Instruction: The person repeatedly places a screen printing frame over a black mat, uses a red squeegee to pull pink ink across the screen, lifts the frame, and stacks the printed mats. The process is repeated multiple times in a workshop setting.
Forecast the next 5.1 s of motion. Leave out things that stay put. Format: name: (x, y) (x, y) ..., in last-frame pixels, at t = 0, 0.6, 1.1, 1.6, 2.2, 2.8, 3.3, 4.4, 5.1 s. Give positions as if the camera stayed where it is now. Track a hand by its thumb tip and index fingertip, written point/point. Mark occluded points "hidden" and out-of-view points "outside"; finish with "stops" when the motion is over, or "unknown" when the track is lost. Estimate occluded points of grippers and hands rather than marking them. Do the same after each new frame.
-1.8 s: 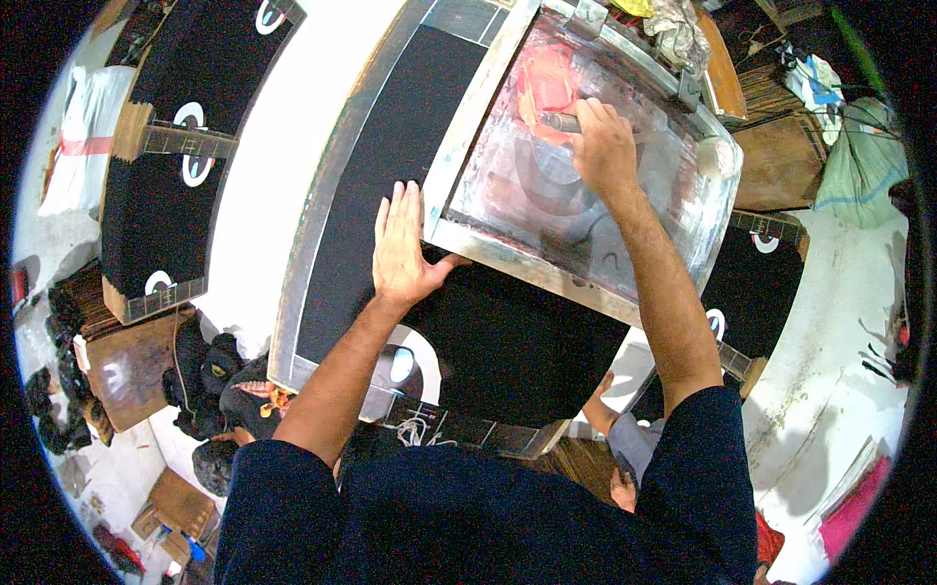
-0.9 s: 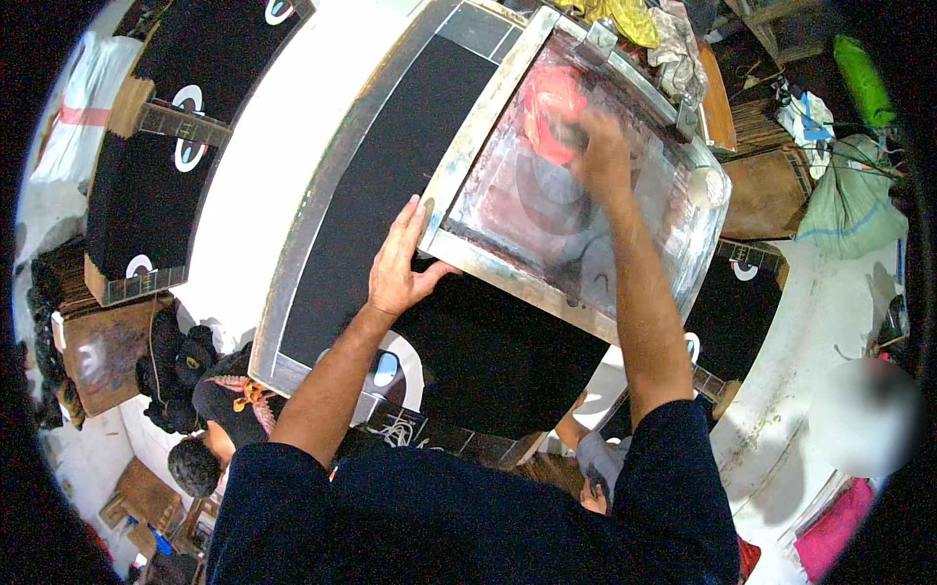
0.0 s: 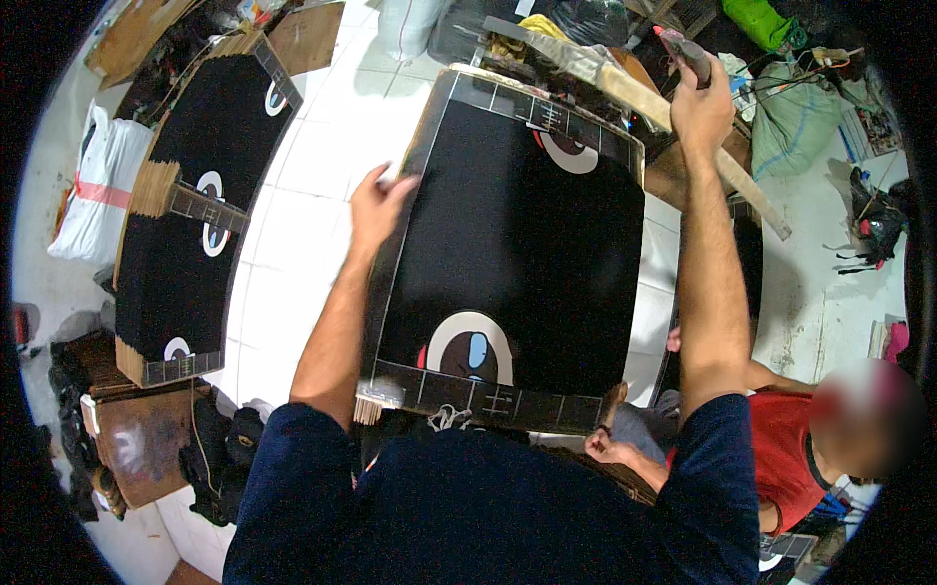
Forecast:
screen printing frame: (644, 114) (631, 72) (636, 64) (672, 81) (666, 78) (647, 85) (689, 136) hidden (609, 182)
small red-edged squeegee: (684, 53) (717, 30) (710, 22) (681, 4) outside (705, 19) hidden hidden (596, 170)
black printed mat on board: hidden (376, 280) (344, 239) (351, 287) (456, 270) (443, 245) (505, 277) (506, 258) (508, 258)
left hand: (409, 185)/(390, 165) (353, 369)/(347, 359) (312, 344)/(308, 340) (280, 294)/(286, 277) (561, 385)/(547, 347) (307, 357)/(321, 373) (358, 338)/(349, 346) (376, 337)/(340, 335) (466, 191)/(491, 202)
right hand: (686, 66)/(696, 51) (713, 31)/(731, 28) (710, 22)/(725, 20) (684, 9)/outside outside (687, 17)/(707, 6) (691, 25)/(703, 21) outside (600, 178)/(606, 160)

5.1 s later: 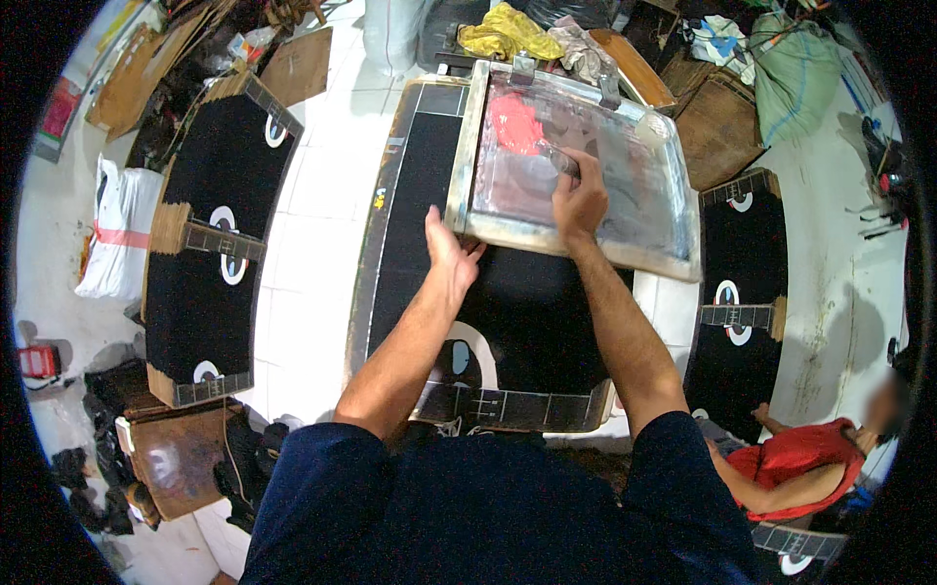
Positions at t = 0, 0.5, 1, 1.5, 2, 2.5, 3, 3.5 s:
screen printing frame: (578, 168) (561, 167) (559, 167) (556, 163) (549, 161) (556, 162) (573, 117) (584, 39)
small red-edged squeegee: (559, 158) (507, 111) (503, 110) (524, 146) (514, 117) (537, 162) (609, 105) outside
left hand: (430, 201)/(464, 207) (479, 265)/(439, 222) (476, 268)/(439, 223) (479, 261)/(439, 217) (475, 264)/(442, 220) (482, 262)/(440, 219) (510, 174)/(447, 113) (372, 367)/(368, 368)
right hand: (567, 166)/(568, 145) (517, 119)/(510, 104) (515, 118)/(506, 102) (535, 150)/(529, 134) (520, 123)/(514, 106) (551, 174)/(538, 153) (598, 98)/(608, 84) outside

